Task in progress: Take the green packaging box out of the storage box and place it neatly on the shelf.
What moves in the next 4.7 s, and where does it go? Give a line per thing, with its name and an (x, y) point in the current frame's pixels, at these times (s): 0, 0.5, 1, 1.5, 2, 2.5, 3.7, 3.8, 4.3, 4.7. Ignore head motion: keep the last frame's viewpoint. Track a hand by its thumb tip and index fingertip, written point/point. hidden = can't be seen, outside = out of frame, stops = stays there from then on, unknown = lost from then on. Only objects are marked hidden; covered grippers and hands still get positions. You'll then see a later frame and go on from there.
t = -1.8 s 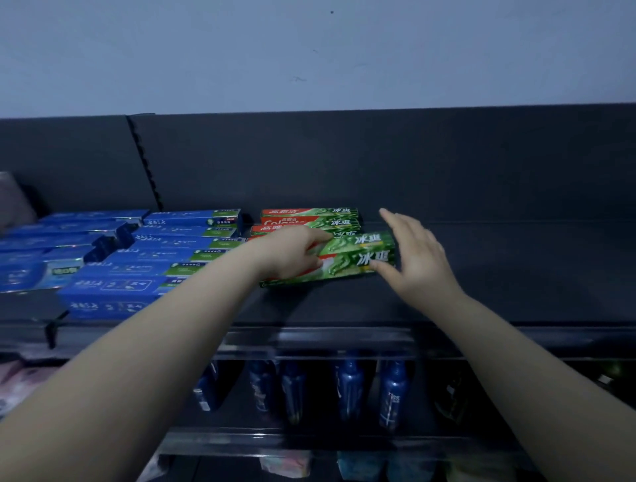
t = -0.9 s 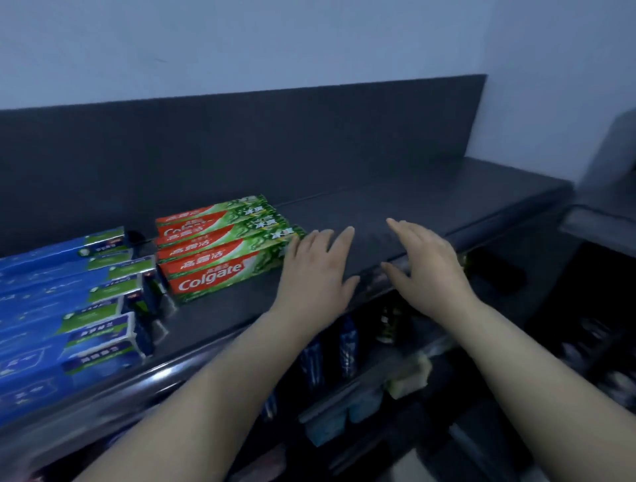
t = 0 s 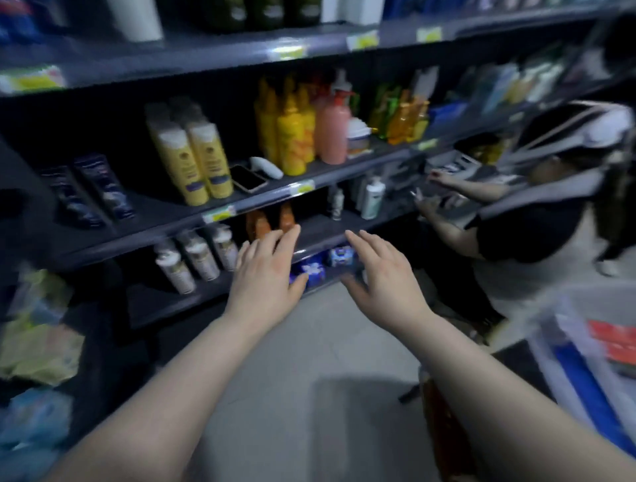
green and red Colgate anticavity toothpaste box: hidden (577, 351) (577, 351) (578, 349) (589, 328) (544, 288) (288, 281) (206, 289) outside hidden
green and red Colgate anticavity toothpaste box: hidden (597, 331) (597, 331) (597, 331) (597, 331) (596, 343) (386, 265) (306, 258) outside outside
left hand: (303, 277)/(292, 228) (594, 359)/(596, 307) (627, 348)/(635, 325) (634, 321)/outside outside (634, 280)/(589, 264) (281, 275)/(268, 255) (175, 282)/(162, 271) outside unknown
right hand: (343, 280)/(349, 235) outside outside outside outside (614, 341)/(608, 321) (397, 269)/(387, 248) (309, 264)/(296, 245) outside outside

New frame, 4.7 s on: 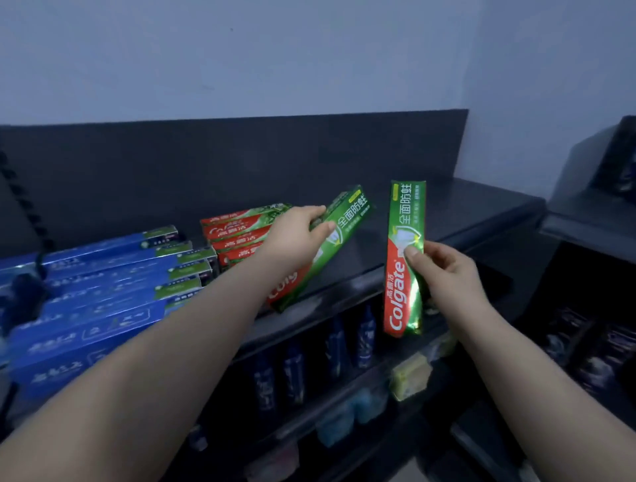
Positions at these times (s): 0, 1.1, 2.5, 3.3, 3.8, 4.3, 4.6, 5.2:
green and red Colgate anticavity toothpaste box: (321, 248) (364, 183) (341, 193) (366, 188) hidden hidden hidden hidden
green and red Colgate anticavity toothpaste box: (404, 258) (428, 202) (349, 207) (388, 208) (388, 208) hidden hidden hidden
left hand: (333, 220)/(323, 205) (370, 180)/(357, 162) (338, 214)/(327, 201) (419, 237)/(402, 206) (613, 420)/(610, 362) unknown
right hand: (407, 249)/(404, 246) (425, 196)/(421, 201) (365, 213)/(360, 192) (425, 234)/(427, 205) outside unknown

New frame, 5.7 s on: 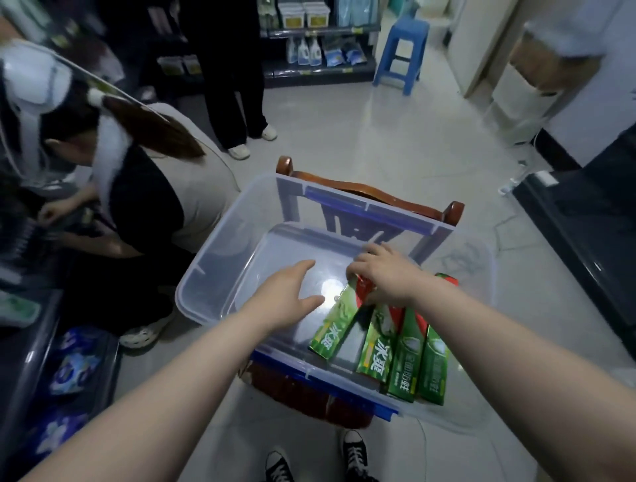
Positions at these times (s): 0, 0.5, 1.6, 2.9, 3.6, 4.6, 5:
green and red Colgate mint toothpaste box: (342, 317) (344, 263) (317, 278) (149, 269) hidden hidden hidden
green and red Colgate mint toothpaste box: (382, 333) (382, 333) (381, 334) (319, 250) hidden hidden hidden
left hand: (323, 295)/(313, 252) (322, 280)/(318, 274) (293, 267)/(282, 261) (158, 270)/(135, 263) unknown
right hand: (364, 301)/(346, 276) (350, 258)/(360, 207) (392, 324)/(365, 287) (298, 250)/(312, 232) unknown

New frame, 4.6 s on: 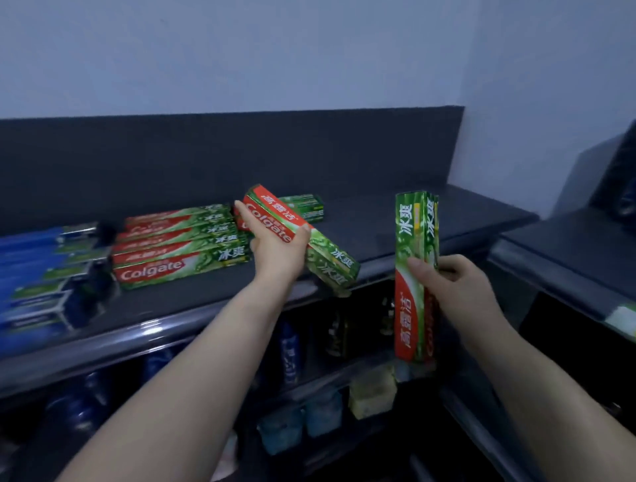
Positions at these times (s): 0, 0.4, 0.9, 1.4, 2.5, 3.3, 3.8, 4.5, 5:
green and red Colgate mint toothpaste box: (300, 237) (294, 220) (312, 225) (280, 206) (174, 267) (144, 279) hidden hidden hidden
green and red Colgate mint toothpaste box: (416, 276) (373, 233) (360, 207) (361, 187) (176, 290) (152, 300) hidden hidden hidden
left hand: (309, 223)/(232, 201) (299, 207)/(230, 207) (307, 222)/(303, 206) (285, 206)/(283, 182) (135, 302)/(147, 271) (233, 290)/(233, 244) outside unknown
right hand: (408, 259)/(419, 266) (367, 219)/(376, 225) (359, 194)/(366, 204) (363, 172)/(366, 189) (237, 275)/(237, 245) (265, 272)/(287, 231) outside unknown

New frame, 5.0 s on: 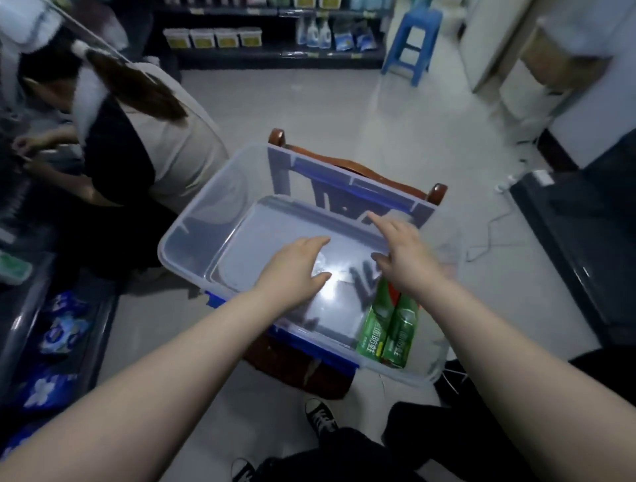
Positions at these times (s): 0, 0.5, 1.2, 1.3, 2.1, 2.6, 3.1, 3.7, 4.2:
green and red Colgate anticavity toothpaste box: (379, 313) (381, 303) (338, 250) (331, 247) (280, 253) (269, 203) outside hidden hidden
green and red Colgate anticavity toothpaste box: (402, 323) (402, 323) (402, 314) (400, 315) (380, 245) (359, 198) (82, 171) hidden hidden
left hand: (329, 271)/(326, 232) (387, 309)/(371, 277) (336, 250)/(342, 245) (331, 246)/(335, 241) (285, 260)/(275, 234) (280, 218)/(252, 191) outside unknown
right hand: (374, 253)/(371, 210) (431, 250)/(430, 215) (413, 290)/(386, 259) (420, 308)/(390, 270) (386, 255)/(391, 244) (356, 205)/(358, 195) (89, 170)/(74, 168) unknown

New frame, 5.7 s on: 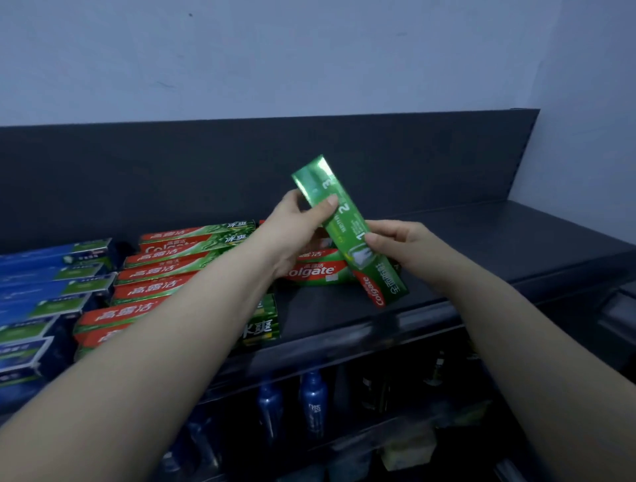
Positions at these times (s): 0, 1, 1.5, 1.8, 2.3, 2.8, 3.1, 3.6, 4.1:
green and red Colgate anticavity toothpaste box: (328, 268) (328, 268) (328, 268) (328, 268) (328, 268) (328, 268) (335, 257) (327, 256) (324, 248)
green and red Colgate anticavity toothpaste box: (350, 232) (412, 189) (378, 238) (374, 237) (374, 231) (365, 274) (349, 288) (341, 289) (333, 270)
left hand: (336, 199)/(324, 197) (391, 211)/(360, 196) (327, 257)/(327, 235) (316, 266)/(320, 240) (312, 253)/(308, 201) (318, 296)/(315, 246) (324, 261)/(313, 241) (310, 264)/(309, 242) (320, 280)/(313, 237)
right hand: (364, 238)/(352, 230) (406, 205)/(392, 197) (447, 214)/(428, 220) (431, 235)/(428, 213) (425, 240)/(420, 198) (407, 287)/(395, 246) (394, 294)/(384, 265) (391, 292)/(382, 261) (373, 276)/(375, 228)

